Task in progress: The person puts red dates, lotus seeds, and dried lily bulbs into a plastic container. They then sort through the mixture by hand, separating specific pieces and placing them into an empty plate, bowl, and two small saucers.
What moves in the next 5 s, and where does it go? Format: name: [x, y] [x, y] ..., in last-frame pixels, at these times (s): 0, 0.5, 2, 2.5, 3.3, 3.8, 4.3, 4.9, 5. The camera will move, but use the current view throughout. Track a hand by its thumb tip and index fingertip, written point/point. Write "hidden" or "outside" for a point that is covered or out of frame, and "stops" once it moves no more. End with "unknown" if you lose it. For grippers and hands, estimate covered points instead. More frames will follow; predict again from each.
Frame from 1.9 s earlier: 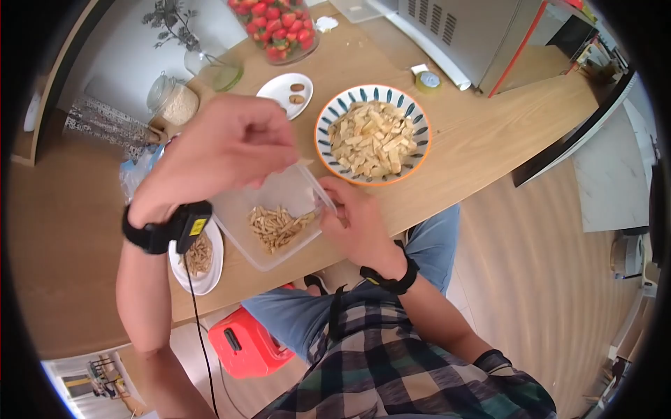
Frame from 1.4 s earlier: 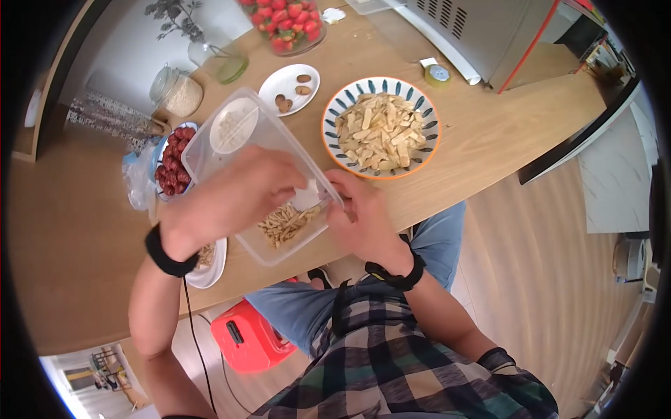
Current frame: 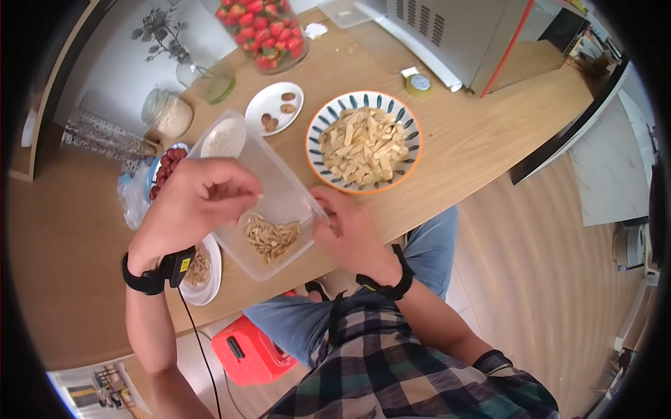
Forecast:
handful of dried beige pieces: hidden hidden [241, 215] [240, 227] [184, 252] [170, 275] [163, 273] hidden hidden
left hand: [253, 201]/[255, 197] [254, 196]/[260, 183] [215, 194]/[253, 192] [232, 232]/[248, 207] [174, 256]/[189, 231] [171, 279]/[173, 263] [168, 273]/[172, 259] stops

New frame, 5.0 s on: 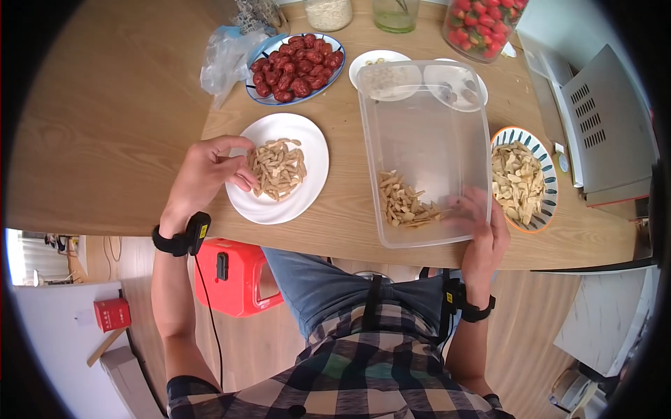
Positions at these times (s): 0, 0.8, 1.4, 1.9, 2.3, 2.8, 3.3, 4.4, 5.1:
clear plastic container: [426, 153] [425, 153] [424, 154] [423, 153] [425, 152] [434, 165] [432, 152] [434, 162] [432, 156]
left hand: [242, 158]/[252, 155] [273, 175]/[275, 162] [278, 165]/[284, 152] [280, 171]/[284, 161] [318, 131]/[320, 131] [550, 179]/[546, 171] [417, 205]/[437, 199] [549, 179]/[545, 176] [401, 227]/[404, 220]
right hand: [480, 218]/[473, 188] [482, 216]/[472, 191] [480, 215]/[475, 188] [476, 216]/[473, 189] [475, 218]/[476, 194] [469, 218]/[473, 195] stops

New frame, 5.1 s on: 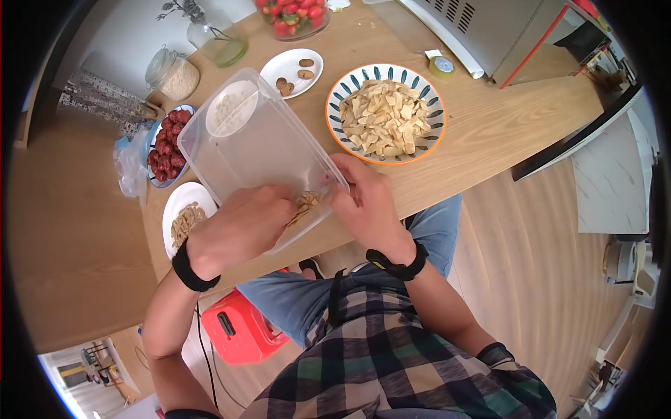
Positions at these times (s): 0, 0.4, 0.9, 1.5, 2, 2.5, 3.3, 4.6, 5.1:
flat dried beige slice: hidden hidden hidden hidden [301, 221] [308, 215] [312, 214] [350, 238] [340, 264]
left hand: [278, 229]/[280, 221] [262, 215]/[263, 213] [319, 116]/[316, 111] [285, 224]/[289, 220] [285, 227]/[288, 221] [294, 224]/[290, 224] [289, 224]/[288, 218] [332, 270]/[337, 249] [328, 274]/[329, 263]

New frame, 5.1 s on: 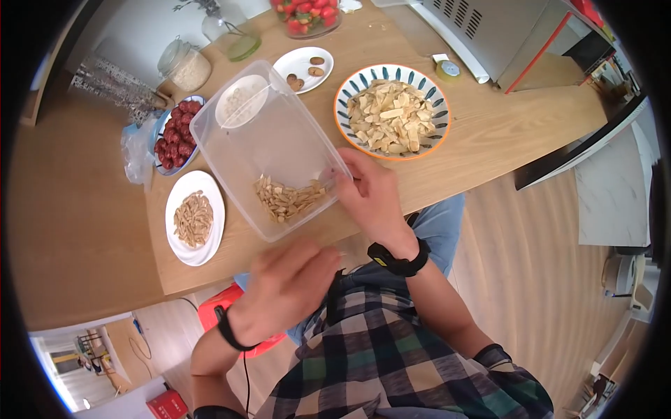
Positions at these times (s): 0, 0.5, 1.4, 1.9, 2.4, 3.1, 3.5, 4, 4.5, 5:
small bunch of dried beige pieces: hidden hidden hidden hidden hidden hidden [284, 176] [196, 202] [182, 218] hidden
left hand: [329, 264]/[331, 252] [292, 130]/[296, 116] [270, 195]/[272, 192] [246, 193]/[251, 187] [180, 217]/[180, 206] [308, 207]/[327, 187] [288, 183]/[293, 175] [196, 210]/[204, 197] [177, 216]/[184, 218] [177, 213]/[182, 226]

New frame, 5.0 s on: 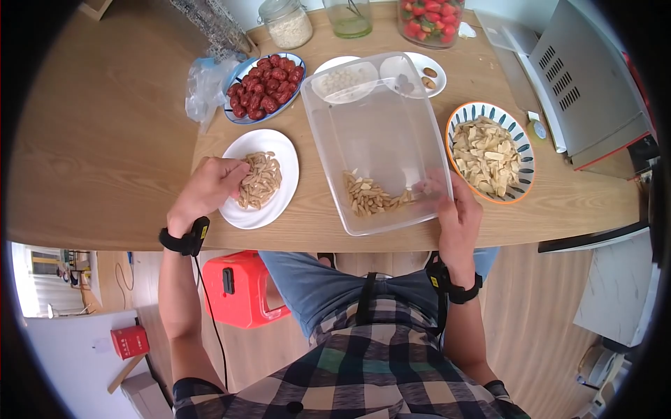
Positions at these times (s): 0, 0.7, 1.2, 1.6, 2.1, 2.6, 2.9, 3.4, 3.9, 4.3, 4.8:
pinch of dried beige pieces: hidden hidden hidden hidden [386, 168] [358, 151] [261, 166] [232, 170] [240, 163] [241, 165] hidden
left hand: [243, 167]/[242, 183] [460, 131]/[473, 121] [378, 176]/[400, 159] [368, 211]/[382, 197] [378, 172]/[391, 167] [350, 154]/[368, 143] [254, 171]/[267, 157] [222, 166]/[233, 162] [237, 169]/[238, 159] [234, 166]/[239, 159] [220, 137]/[227, 128]

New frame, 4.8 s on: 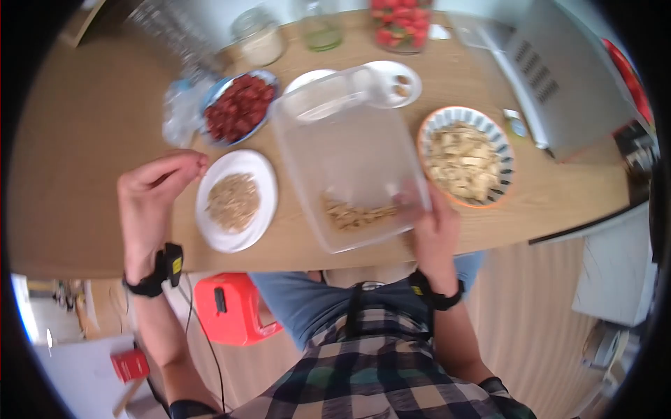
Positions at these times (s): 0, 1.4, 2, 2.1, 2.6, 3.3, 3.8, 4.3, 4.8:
round white lotus seed: hidden hidden [363, 181] [357, 176] [240, 152] hidden hidden hidden hidden
left hand: [194, 166]/[200, 157] [349, 228]/[371, 216] [361, 193]/[370, 185] [356, 191]/[366, 184] [249, 162]/[256, 160] [304, 102]/[302, 101] [233, 162]/[237, 163] [220, 186]/[226, 190] [312, 162]/[325, 151]

